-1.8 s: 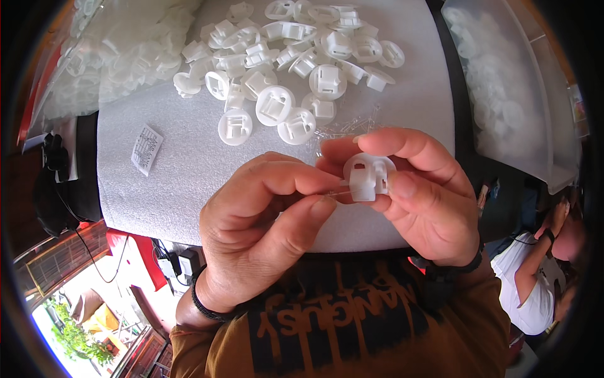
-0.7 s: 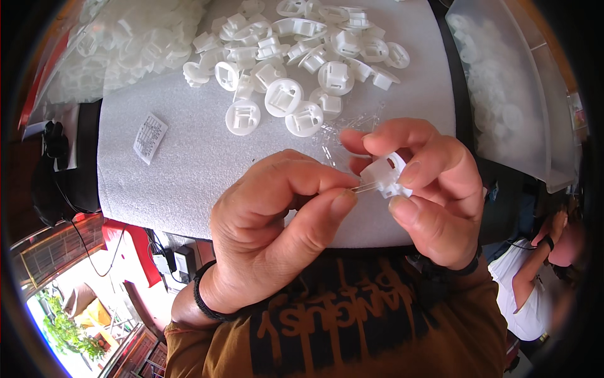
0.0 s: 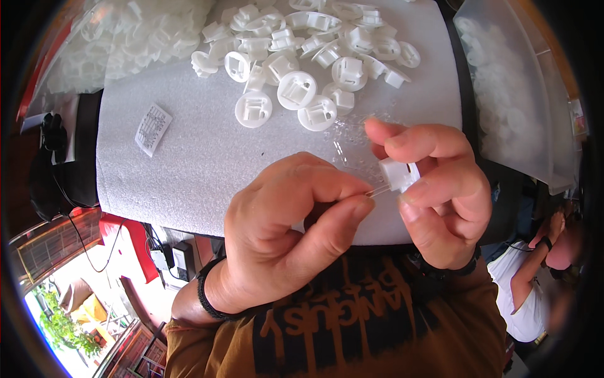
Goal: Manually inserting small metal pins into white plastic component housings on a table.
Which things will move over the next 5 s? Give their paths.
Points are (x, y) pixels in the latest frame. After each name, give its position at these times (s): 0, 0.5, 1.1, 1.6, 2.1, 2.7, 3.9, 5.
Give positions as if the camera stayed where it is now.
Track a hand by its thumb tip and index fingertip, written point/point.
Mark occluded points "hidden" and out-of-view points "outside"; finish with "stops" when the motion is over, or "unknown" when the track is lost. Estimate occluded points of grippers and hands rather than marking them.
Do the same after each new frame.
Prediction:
white plastic housing: (400, 174) (398, 172) (392, 182) (383, 197) hidden hidden hidden hidden
small metal pin: (379, 191) (380, 192) (368, 196) (368, 205) hidden hidden hidden hidden
white plastic housing: hidden hidden hidden hidden hidden hidden (397, 107) (390, 144)
left hand: (358, 209)/(354, 198) (364, 211)/(359, 191) (352, 208)/(345, 195) (349, 206)/(356, 197) (283, 188)/(282, 170) (313, 188)/(324, 171) (301, 167)/(300, 155) (316, 196)/(321, 171)
right hand: (412, 198)/(412, 200) (423, 202)/(416, 188) (408, 220)/(416, 180) (398, 230)/(402, 200) unknown

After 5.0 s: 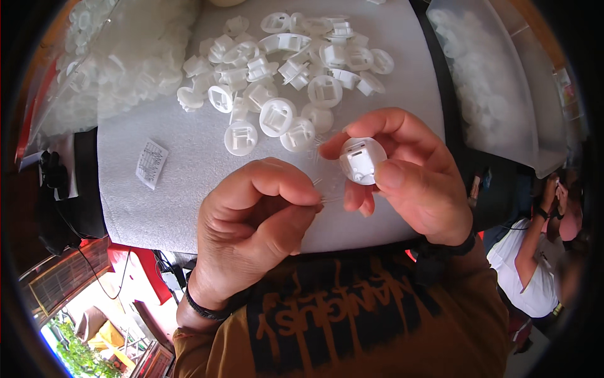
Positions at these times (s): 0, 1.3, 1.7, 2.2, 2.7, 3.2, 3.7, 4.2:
white plastic housing: (362, 161) (361, 178) (361, 180) (360, 178) (357, 179) (356, 175) (351, 180) (351, 177)
small metal pin: (327, 200) (348, 192) (347, 192) (346, 191) (344, 192) (342, 192) (335, 193) (337, 196)
left hand: (303, 213)/(303, 193) (313, 202)/(313, 193) (312, 200)/(315, 193) (310, 205)/(314, 195) (312, 205)/(317, 196) (315, 207)/(324, 200) (307, 209)/(308, 200) (311, 209)/(313, 200)
right hand: (388, 166)/(347, 126) (384, 162)/(333, 163) (391, 155)/(333, 168) (392, 152)/(332, 170) (385, 153)/(329, 170) (383, 164)/(338, 157) (377, 192)/(337, 146) (381, 183)/(337, 144)

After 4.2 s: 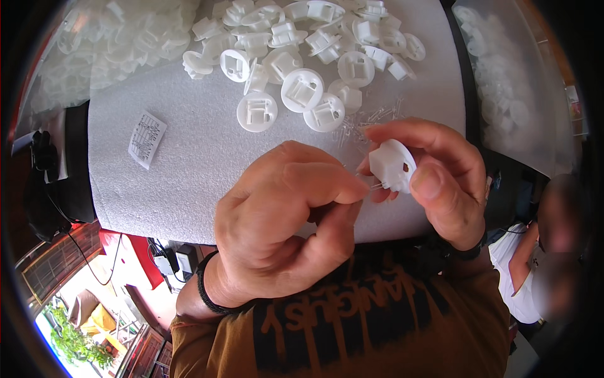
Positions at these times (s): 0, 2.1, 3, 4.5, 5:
white plastic housing: (401, 67) (402, 65) (403, 165) (414, 166) (413, 169)
left hand: (342, 200)/(348, 189) (306, 180)/(309, 162) (350, 200)/(374, 180) (374, 193)/(359, 173) (374, 202)/(361, 177)
right hand: (434, 177)/(371, 127) (412, 80)/(414, 60) (438, 167)/(400, 123) (445, 171)/(389, 126) (452, 172)/(385, 133)

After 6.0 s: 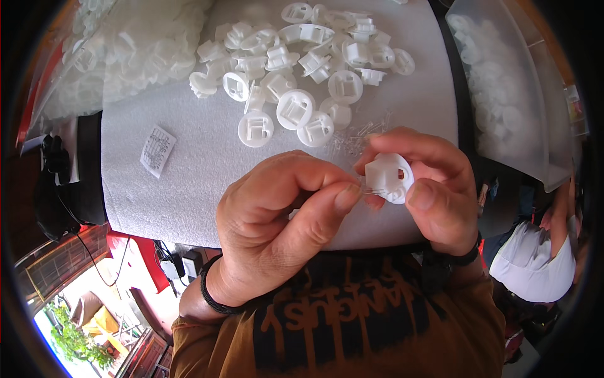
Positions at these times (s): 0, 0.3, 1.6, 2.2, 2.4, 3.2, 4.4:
white plastic housing: (389, 178) (390, 173) (379, 185) hidden hidden hidden hidden
white plastic housing: (402, 62) (402, 62) (402, 62) (402, 62) (402, 62) (433, 140) (455, 137)
left hand: (343, 189)/(344, 186) (346, 189)/(340, 191) (353, 203)/(350, 190) (313, 220)/(314, 204) (312, 228)/(314, 212) (318, 177)/(336, 138) (308, 177)/(324, 150)
right hand: (427, 194)/(371, 134) (415, 215)/(386, 136) (391, 222)/(373, 154) unknown

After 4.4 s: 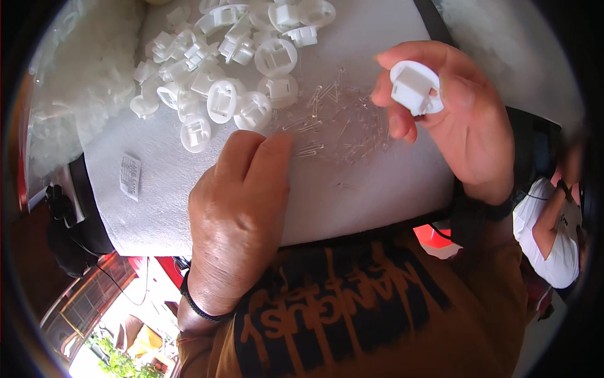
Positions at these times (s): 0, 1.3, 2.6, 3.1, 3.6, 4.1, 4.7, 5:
white plastic housing: (415, 89) (455, 127) (433, 148) (430, 150) (430, 153) (433, 144) (428, 141) (420, 139)
small metal pin: hidden (401, 190) (416, 176) (419, 175) (418, 181) (413, 171) (407, 166) (404, 167)
left hand: (271, 172)/(279, 140) (374, 205)/(374, 165) (404, 204)/(385, 162) (401, 201)/(384, 165) (404, 202)/(385, 171) (393, 194)/(383, 169) (389, 191)/(382, 168) (383, 189)/(377, 163)
right hand: (454, 71)/(377, 56) (497, 125)/(417, 64) (480, 156)/(383, 113) (479, 155)/(382, 118) (477, 157)/(384, 120) (481, 169)/(388, 101) (494, 165)/(397, 90) (459, 176)/(397, 88)

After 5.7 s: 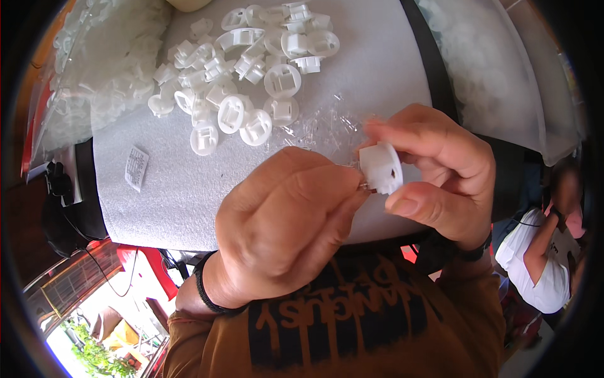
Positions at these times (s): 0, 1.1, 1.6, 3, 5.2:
white plastic housing: (282, 81) hidden (319, 106) (382, 150) (345, 142)
small metal pin: hidden hidden hidden (320, 203) (323, 165)
left hand: (348, 192)/(348, 178) (271, 215)/(275, 198) (267, 227)/(267, 214) (305, 221)/(300, 207) (301, 175)/(303, 159)
right hand: (396, 214)/(371, 128) (299, 116)/(284, 87) (332, 102)/(323, 87) (404, 129)/(363, 122) (388, 169)/(341, 112)

